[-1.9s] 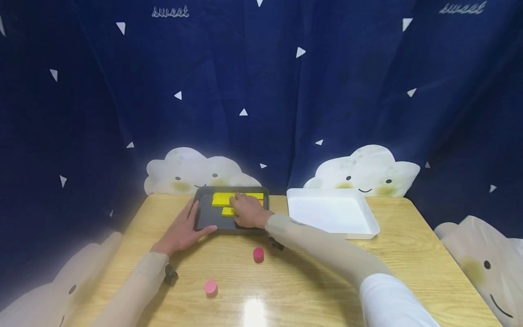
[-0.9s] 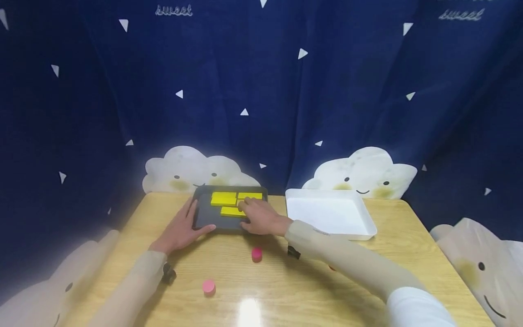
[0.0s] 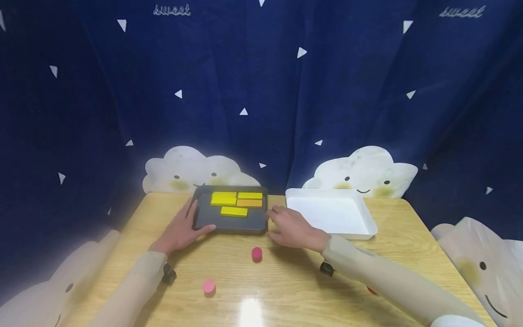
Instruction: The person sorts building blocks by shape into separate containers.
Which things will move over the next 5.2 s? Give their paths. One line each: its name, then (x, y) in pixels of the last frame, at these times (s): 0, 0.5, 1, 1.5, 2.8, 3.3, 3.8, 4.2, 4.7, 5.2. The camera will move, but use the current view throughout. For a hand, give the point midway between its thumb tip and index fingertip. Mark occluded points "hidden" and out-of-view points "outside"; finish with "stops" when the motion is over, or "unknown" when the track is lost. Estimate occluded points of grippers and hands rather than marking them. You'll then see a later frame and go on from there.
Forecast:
right hand: (269, 226) (284, 228) (303, 230) (324, 226) (373, 227) (366, 222) (360, 218) stops

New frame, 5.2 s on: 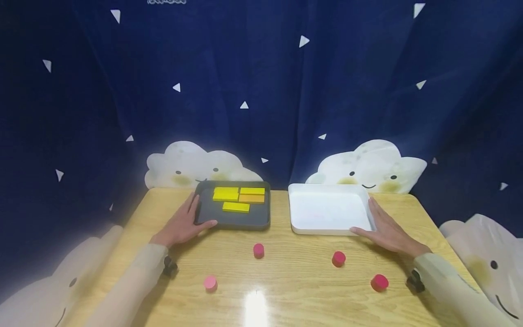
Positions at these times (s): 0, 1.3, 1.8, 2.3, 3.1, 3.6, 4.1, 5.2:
light pink cylinder block: (211, 283) (211, 283) (211, 283) (210, 283) (210, 284) (212, 274) (228, 253) (289, 203)
left hand: (208, 208) (215, 241) (221, 271) (218, 285) (217, 288) (222, 277) (236, 255) (295, 204)

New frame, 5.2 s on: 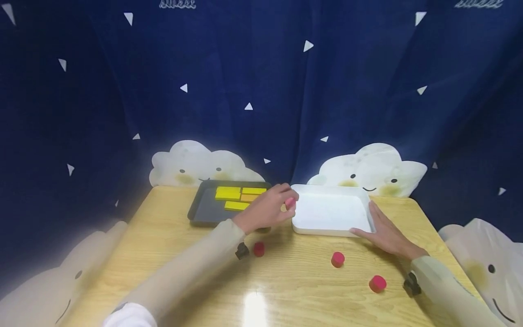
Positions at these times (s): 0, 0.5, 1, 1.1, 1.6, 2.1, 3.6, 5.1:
light pink cylinder block: (290, 203) (299, 197) (303, 196) (304, 196) (305, 202) stops
left hand: (297, 204) (305, 200) (305, 200) (306, 200) (310, 204) (308, 206) (302, 205) (264, 244)

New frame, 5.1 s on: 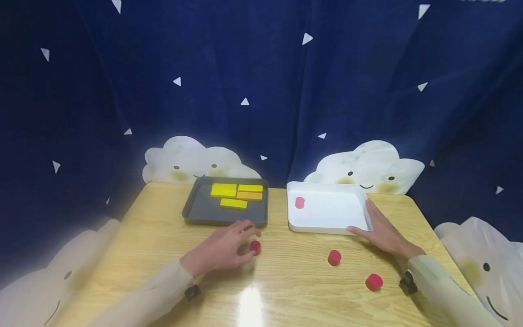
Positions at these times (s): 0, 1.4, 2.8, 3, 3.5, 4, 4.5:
dark pink cylinder block: (255, 247) (256, 247) (256, 242) (261, 238) (278, 225) (298, 212) (312, 202)
left hand: (260, 243) (259, 252) (260, 246) (263, 242) (282, 230) (303, 214) (318, 203)

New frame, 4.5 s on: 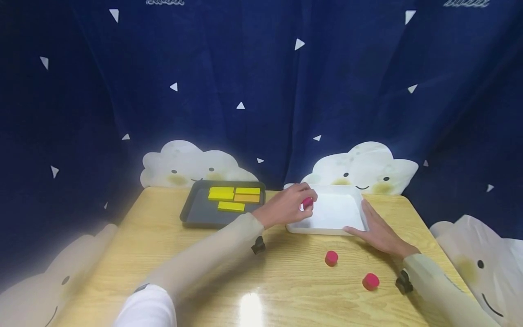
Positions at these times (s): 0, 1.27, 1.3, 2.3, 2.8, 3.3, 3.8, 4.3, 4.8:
dark pink cylinder block: (307, 203) (317, 203) stops
left hand: (314, 204) (320, 206) (320, 206) (323, 206) (321, 210) (315, 224) (316, 249) (331, 258) (343, 260)

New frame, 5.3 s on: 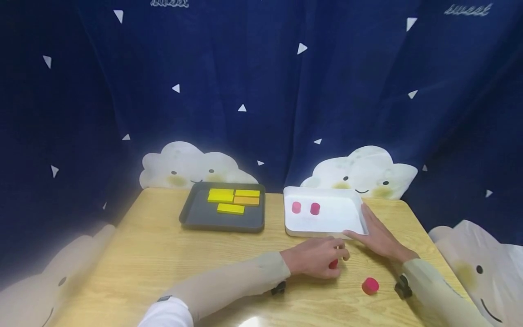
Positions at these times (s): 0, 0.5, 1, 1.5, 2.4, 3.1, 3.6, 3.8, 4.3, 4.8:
red cylinder block: (333, 263) (332, 262) (328, 262) (316, 263) (301, 254) (315, 224) (331, 208) (333, 205) (334, 206) hidden
left hand: (343, 264) (338, 263) (332, 263) (318, 264) (307, 255) (321, 225) (334, 208) stops

